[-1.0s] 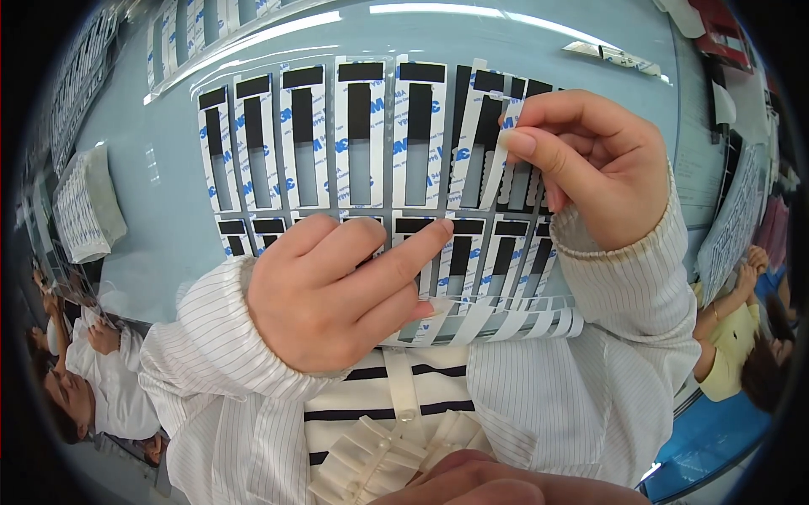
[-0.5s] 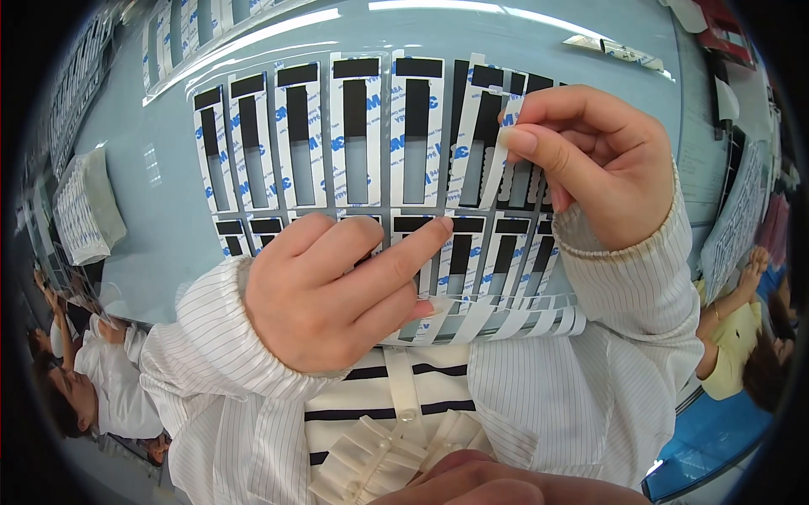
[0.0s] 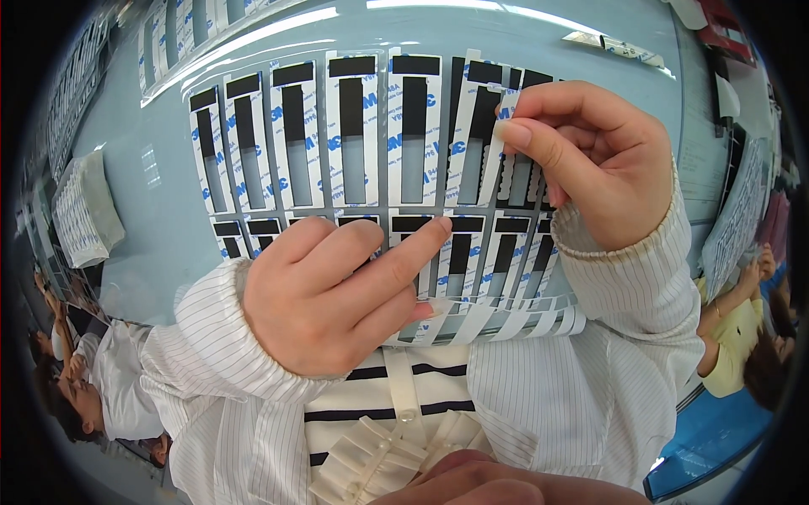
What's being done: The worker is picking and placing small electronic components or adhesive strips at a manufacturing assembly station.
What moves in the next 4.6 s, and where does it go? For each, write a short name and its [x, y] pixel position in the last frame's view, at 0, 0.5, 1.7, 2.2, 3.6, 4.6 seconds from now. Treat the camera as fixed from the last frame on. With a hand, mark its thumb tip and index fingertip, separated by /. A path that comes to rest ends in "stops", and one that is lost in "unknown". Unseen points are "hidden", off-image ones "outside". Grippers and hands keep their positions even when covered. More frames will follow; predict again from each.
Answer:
white 3M adhesive frame strip: [479, 139] [478, 135] [474, 140] [476, 137] [452, 129] [452, 129]
translucent slotted backing sheet: [487, 321] [491, 321] [485, 319] [487, 314] [456, 301] [468, 306]
left hand: [400, 300]/[388, 265] [406, 298]/[377, 278] [426, 288]/[395, 273] [419, 288]/[425, 243] [387, 278]/[372, 266] [388, 286]/[395, 258]
right hand: [513, 136]/[507, 109] [517, 135]/[511, 111] [514, 141]/[515, 115] [529, 140]/[530, 115] [505, 124]/[514, 69] [474, 188]/[465, 77]

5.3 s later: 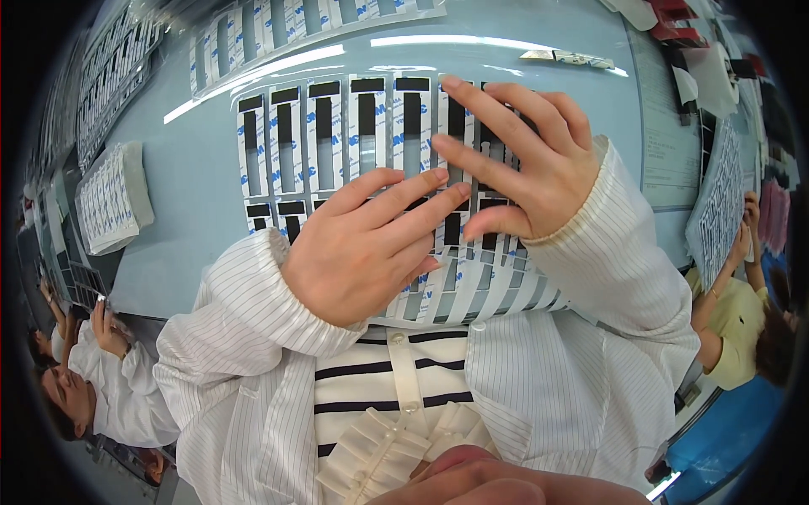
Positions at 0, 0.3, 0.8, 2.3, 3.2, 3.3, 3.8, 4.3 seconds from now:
white 3M adhesive frame strip: [449, 288] [444, 289] [465, 303] [636, 237] [524, 134] [526, 137] stops
translucent slotted backing sheet: [475, 289] [494, 289] [489, 315] [541, 290] [554, 270] [556, 273] [556, 272] [560, 268]
left hand: [410, 265]/[414, 238] [421, 268]/[410, 254] [433, 302]/[425, 275] [459, 260]/[441, 255] [468, 256]/[446, 252] [467, 257]/[444, 253] [468, 257]/[442, 256] [473, 255]/[447, 248]
right hand: [468, 238]/[454, 144] [557, 266]/[537, 191] [525, 270]/[510, 277] [695, 220]/[693, 191] [551, 127]/[542, 117] [551, 130]/[544, 115] stops

